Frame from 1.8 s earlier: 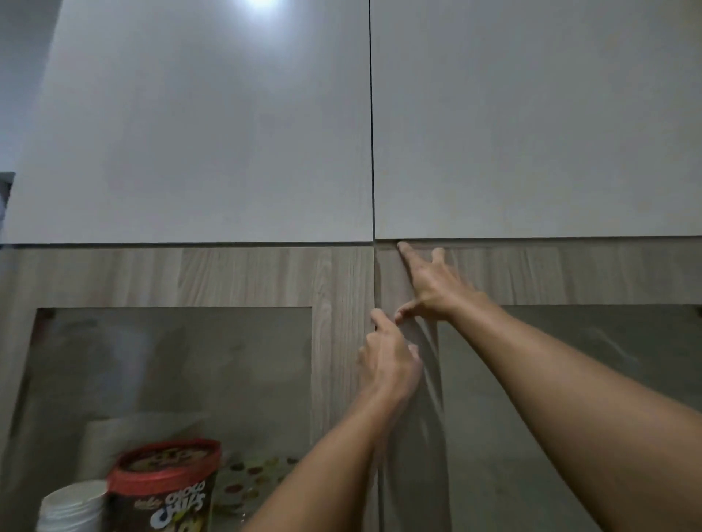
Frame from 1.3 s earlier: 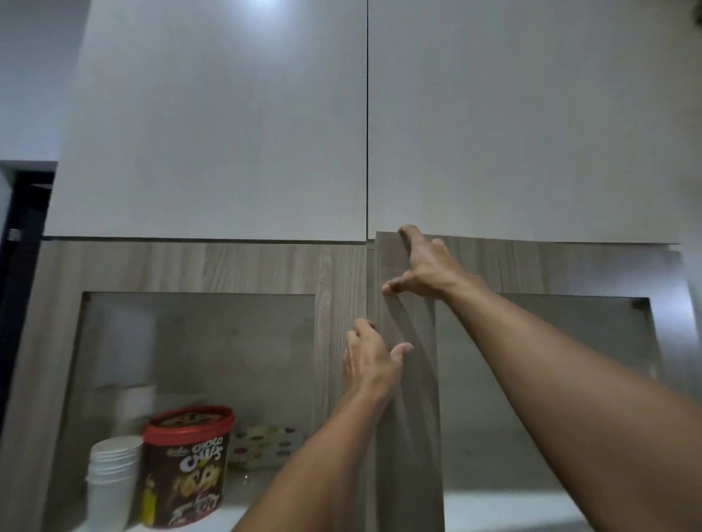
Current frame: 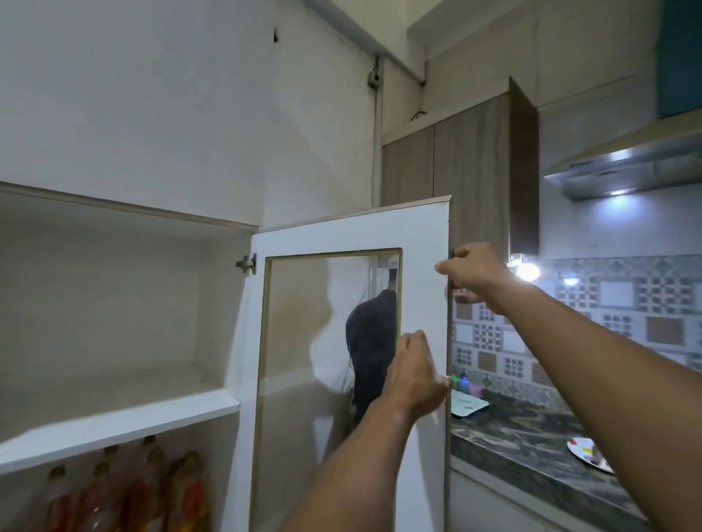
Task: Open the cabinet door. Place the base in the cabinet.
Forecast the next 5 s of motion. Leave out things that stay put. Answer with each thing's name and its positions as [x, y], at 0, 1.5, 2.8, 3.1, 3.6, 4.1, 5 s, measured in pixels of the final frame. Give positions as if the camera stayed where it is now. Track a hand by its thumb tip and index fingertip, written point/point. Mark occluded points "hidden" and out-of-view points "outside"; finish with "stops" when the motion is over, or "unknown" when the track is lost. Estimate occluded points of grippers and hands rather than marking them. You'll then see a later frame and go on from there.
wood-framed glass cabinet door: [346, 384] [301, 394] stops
round black kettle base: hidden hidden hidden hidden hidden outside [123, 369]
left hand: [453, 375]/[436, 340] outside unknown
right hand: [440, 270]/[443, 273] outside unknown

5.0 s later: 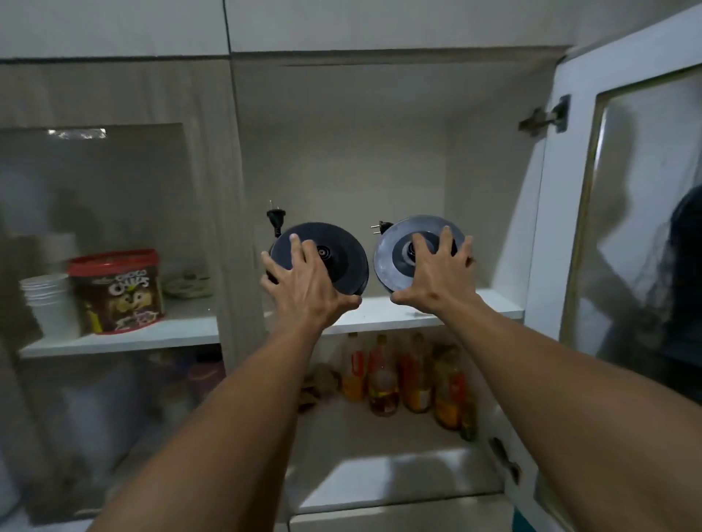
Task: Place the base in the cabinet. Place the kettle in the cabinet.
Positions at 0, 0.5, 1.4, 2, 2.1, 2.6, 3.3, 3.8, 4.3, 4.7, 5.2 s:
round black kettle base: [319, 260] [371, 260] [376, 282] stops
round black kettle base: [421, 256] [443, 253] [424, 277] [430, 280] stops
steel kettle with black handle: hidden hidden hidden hidden hidden hidden hidden hidden hidden outside [361, 306]
steel kettle with black handle: outside outside outside outside outside outside outside outside outside [247, 442] [480, 275]
left hand: [362, 297]/[308, 240] [400, 282]/[359, 247] [382, 295]/[366, 274] [348, 292]/[323, 267] [315, 298]/[284, 267] unknown
right hand: [394, 294]/[415, 239] [421, 276]/[443, 241] [406, 287]/[420, 269] [366, 278]/[378, 256] [334, 282]/[344, 258] outside unknown

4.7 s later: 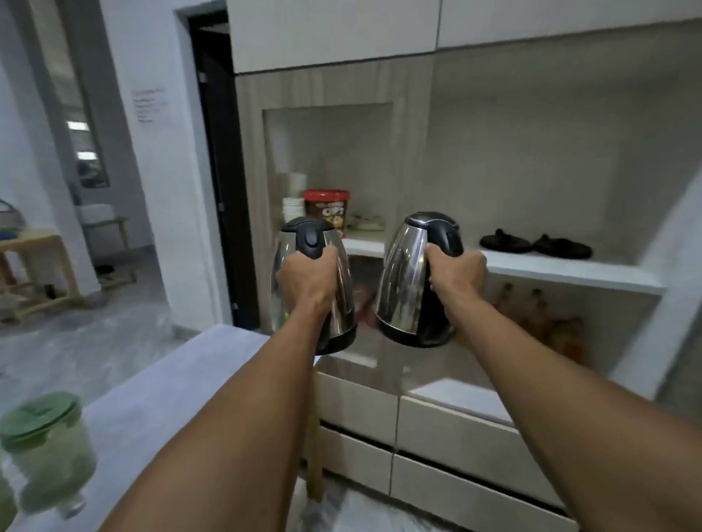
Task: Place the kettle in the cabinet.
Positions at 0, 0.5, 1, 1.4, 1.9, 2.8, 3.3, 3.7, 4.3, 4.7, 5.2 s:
round black kettle base: [563, 248] [563, 248] [563, 248] [563, 248] [563, 248] [563, 248] [562, 248] [556, 248] [549, 239] [550, 236] [555, 237]
steel kettle with black handle: [314, 285] [495, 219] [528, 188] [513, 189] [517, 203] [520, 208] [513, 206] [511, 206] stops
steel kettle with black handle: [420, 280] [601, 225] [613, 191] [583, 195] [575, 210] [578, 212] [573, 211] [568, 210] [560, 204] stops
left hand: [328, 245]/[328, 257] [508, 180]/[507, 194] [540, 157]/[540, 170] [526, 164]/[521, 175] [526, 180]/[522, 188] [524, 189]/[516, 194] [519, 207]/[503, 205] [516, 233]/[505, 222] [514, 227]/[502, 215] [515, 227]/[502, 217] [501, 227]/[494, 221]
right hand: [423, 244]/[427, 261] [626, 186]/[631, 196] [630, 163]/[630, 171] [594, 171]/[596, 180] [583, 183]/[589, 194] [583, 187]/[590, 198] [568, 212]/[579, 217] [555, 226]/[569, 231] [553, 219]/[565, 224] [552, 219]/[560, 224] [554, 221]/[590, 219]

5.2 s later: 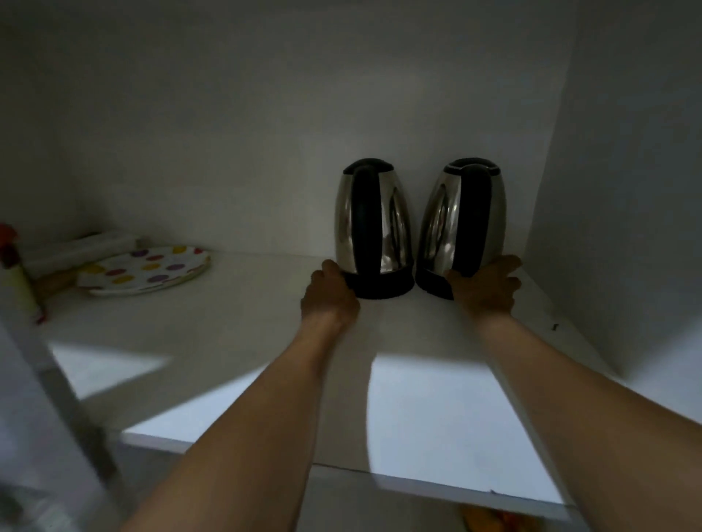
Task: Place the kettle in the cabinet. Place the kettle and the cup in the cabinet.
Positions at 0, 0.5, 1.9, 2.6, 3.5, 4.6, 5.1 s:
lime-yellow plastic pitcher: hidden hidden hidden hidden hidden [294, 306] [282, 222]
small jug with green lid: hidden hidden hidden hidden hidden [171, 304] [227, 234]
left hand: [345, 291]/[335, 274] outside unknown
right hand: [448, 270]/[513, 260] [68, 323]/[185, 246] unknown

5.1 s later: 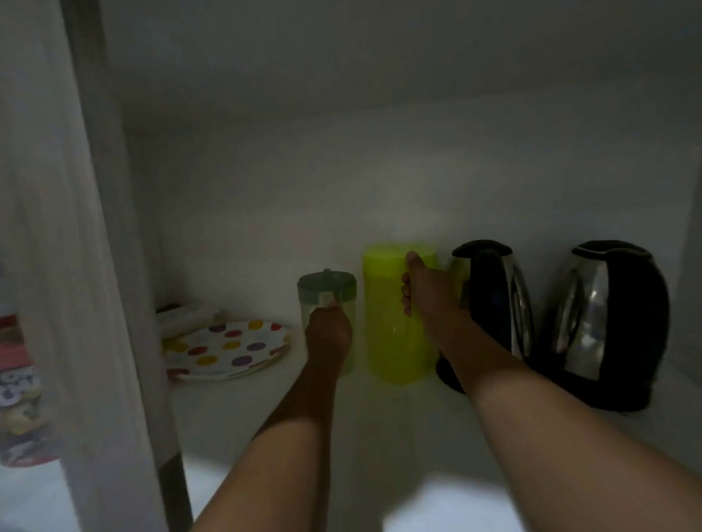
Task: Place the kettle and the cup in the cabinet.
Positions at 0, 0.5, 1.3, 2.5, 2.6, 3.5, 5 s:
lime-yellow plastic pitcher: [399, 313] [394, 299] stops
small jug with green lid: [328, 320] [327, 305] stops
left hand: [334, 302]/[338, 311] [331, 283]/[328, 304] [380, 355]/[356, 350] unknown
right hand: [408, 254]/[403, 283] [407, 244]/[397, 275] [451, 321]/[461, 328] unknown

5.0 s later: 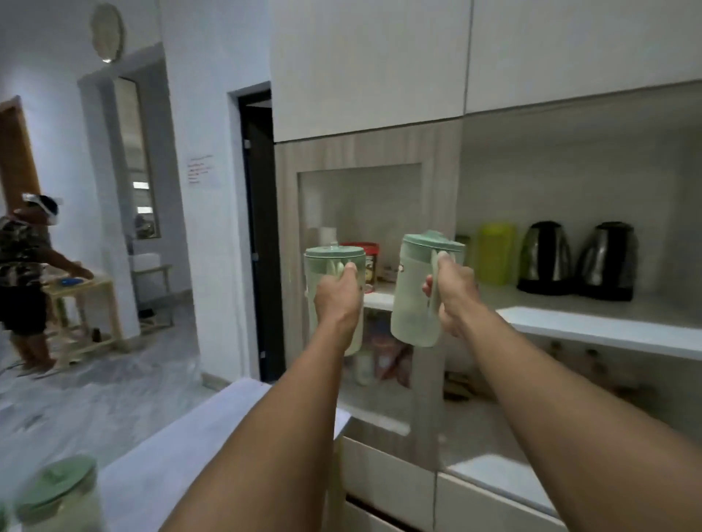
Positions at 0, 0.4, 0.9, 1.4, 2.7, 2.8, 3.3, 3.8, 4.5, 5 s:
small jug with green lid: [335, 296] [541, 277] [596, 278] [590, 267] [607, 260] [607, 260] hidden hidden hidden hidden
small jug with green lid: [426, 289] [629, 277] [677, 294] [671, 278] [688, 262] [688, 262] hidden hidden hidden hidden
left hand: [350, 262]/[360, 276] [558, 250]/[570, 267] [612, 262]/[619, 277] [611, 253]/[606, 266] [602, 247]/[568, 235] [585, 249]/[551, 233] [367, 259]/[331, 244] [125, 345]/[55, 344] [22, 511]/outside outside
right hand: [442, 254]/[428, 263] [634, 239]/[630, 258] [675, 262]/[689, 282] [662, 255]/[677, 269] [655, 238]/[668, 244] [627, 236]/[644, 234] [394, 246]/[402, 244] [168, 326]/[178, 316] [70, 480]/[99, 470] [52, 507]/[98, 500]

